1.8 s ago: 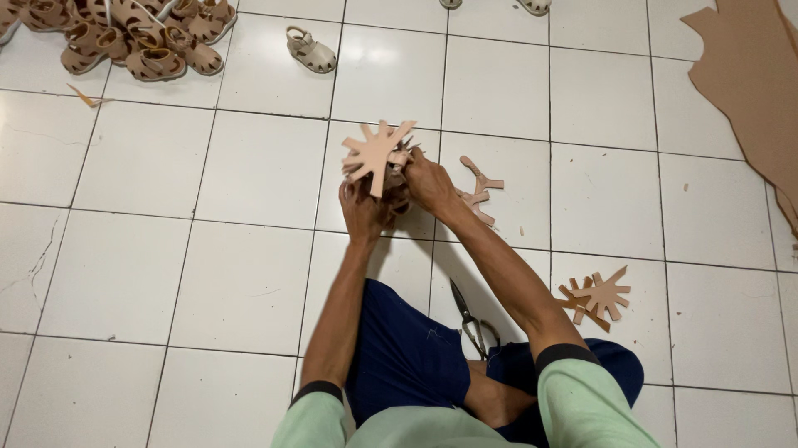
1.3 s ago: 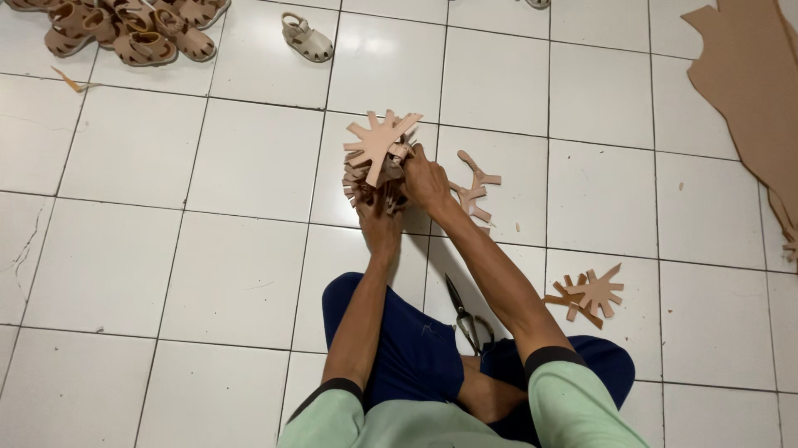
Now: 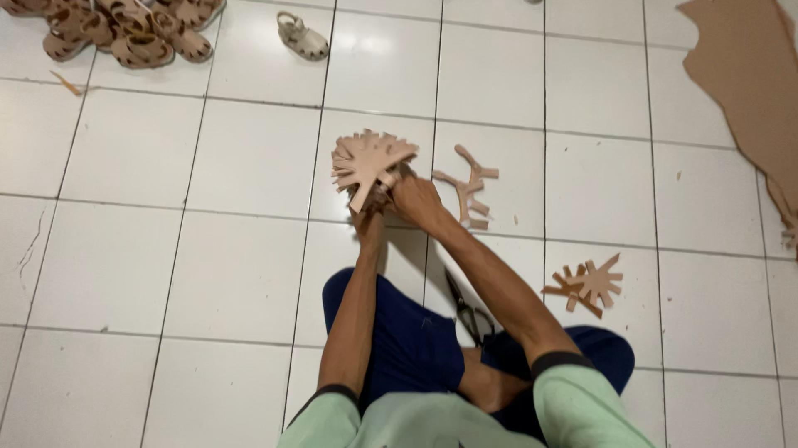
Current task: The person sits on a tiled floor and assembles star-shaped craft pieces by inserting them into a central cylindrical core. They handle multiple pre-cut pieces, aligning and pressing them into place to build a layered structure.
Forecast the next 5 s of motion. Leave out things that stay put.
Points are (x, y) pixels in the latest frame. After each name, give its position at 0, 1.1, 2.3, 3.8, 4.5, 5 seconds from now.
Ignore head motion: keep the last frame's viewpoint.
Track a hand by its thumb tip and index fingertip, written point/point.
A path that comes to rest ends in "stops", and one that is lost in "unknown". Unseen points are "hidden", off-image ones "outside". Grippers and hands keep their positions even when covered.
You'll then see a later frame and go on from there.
stack of tan star-shaped sandal uppers: (373, 168) (369, 166) (366, 157) stops
left hand: (382, 192)/(359, 172) (371, 192)/(370, 172) (371, 189)/(368, 177) (367, 187)/(365, 176) (369, 189)/(364, 180) (416, 212)/(410, 208)
right hand: (375, 202)/(393, 184) (368, 179)/(394, 161) (376, 158)/(386, 157) (360, 162)/(365, 152) (406, 147)/(408, 146) (445, 217)/(449, 212)

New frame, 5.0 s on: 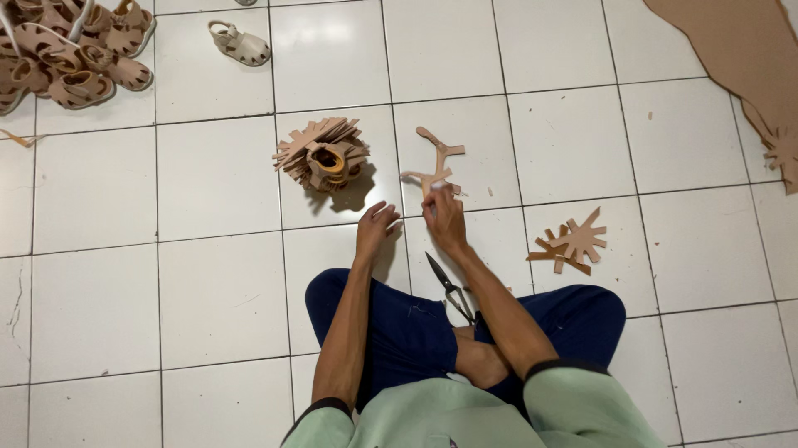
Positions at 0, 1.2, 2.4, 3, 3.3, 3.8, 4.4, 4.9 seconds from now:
tan branched strap piece: (428, 184) (493, 305) (555, 352) (529, 333) (534, 348) (555, 368) (538, 361) (559, 305)
light tan star-shaped piece: (581, 236) (581, 236) (574, 235) (543, 210) (527, 222) (530, 245) (502, 260) (499, 262)
left hand: (392, 201)/(387, 197) (475, 270)/(467, 242) (542, 251)/(561, 218) (516, 228)/(514, 213) (507, 261)/(504, 237) (507, 284)/(512, 266) (499, 281)/(492, 269) (499, 298)/(503, 278)
right hand: (420, 201)/(424, 195) (474, 270)/(480, 255) (562, 325)/(559, 317) (542, 290)/(530, 287) (541, 284)/(525, 281) (526, 285)/(521, 283) (507, 285)/(503, 279) (503, 300)/(510, 290)

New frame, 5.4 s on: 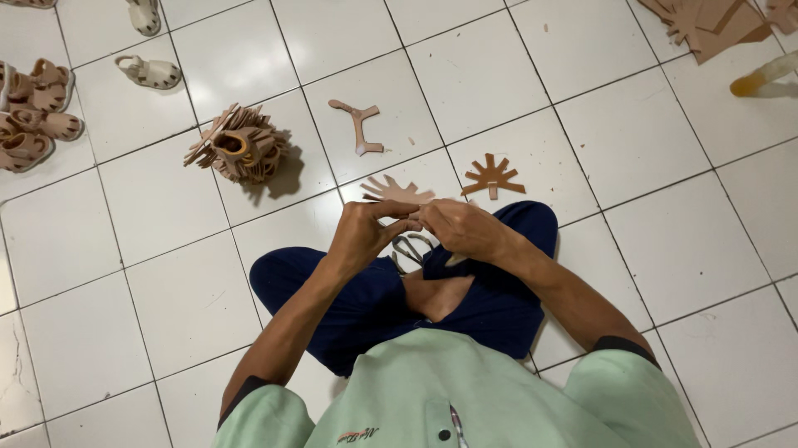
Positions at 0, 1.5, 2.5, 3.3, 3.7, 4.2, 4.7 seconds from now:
tan branched strap piece: (454, 256) (423, 247) (434, 227) (397, 215) (382, 208) (383, 211) (388, 228)
light tan star-shaped piece: (399, 194) (408, 178) (372, 179) (374, 174) (373, 160) (365, 161) (352, 191)
left hand: (417, 226)/(414, 207) (409, 213)/(397, 192) (423, 227)/(419, 198) (421, 240)/(419, 219) (375, 206)/(385, 195) (383, 207)/(384, 203) (375, 223)/(383, 215)
right hand: (426, 222)/(430, 218) (413, 215)/(411, 198) (419, 176)/(408, 176) (409, 175)/(400, 171) (404, 189)/(396, 175) (395, 197)/(394, 183) (395, 206)/(391, 191)

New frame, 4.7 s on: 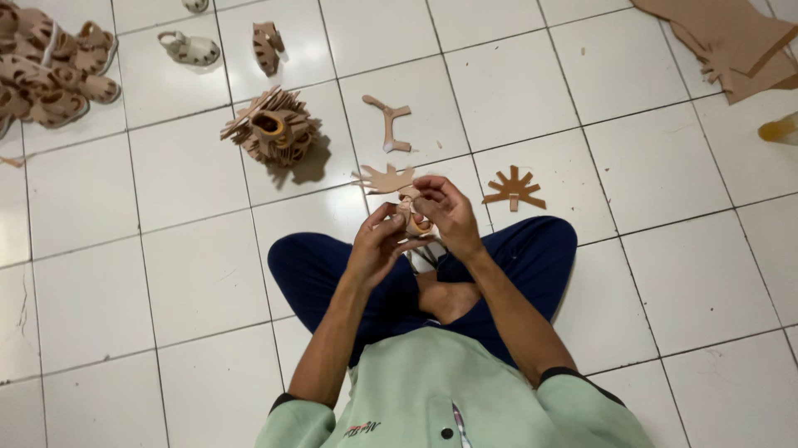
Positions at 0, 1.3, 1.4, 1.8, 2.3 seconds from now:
tan branched strap piece: (418, 221) (267, 118) stops
light tan star-shaped piece: (385, 182) (256, 99) stops
brown star-shaped piece: (514, 189) (514, 189) (514, 189) (514, 189) (489, 187)
left hand: (396, 219)/(404, 212) (316, 152)/(272, 138) (314, 153)/(271, 140) (305, 200)/(271, 186) (358, 207)/(353, 200)
right hand: (418, 204)/(415, 190) (303, 116)/(307, 104) (336, 132)/(341, 120) (479, 178)/(485, 169) (476, 200)/(477, 172)

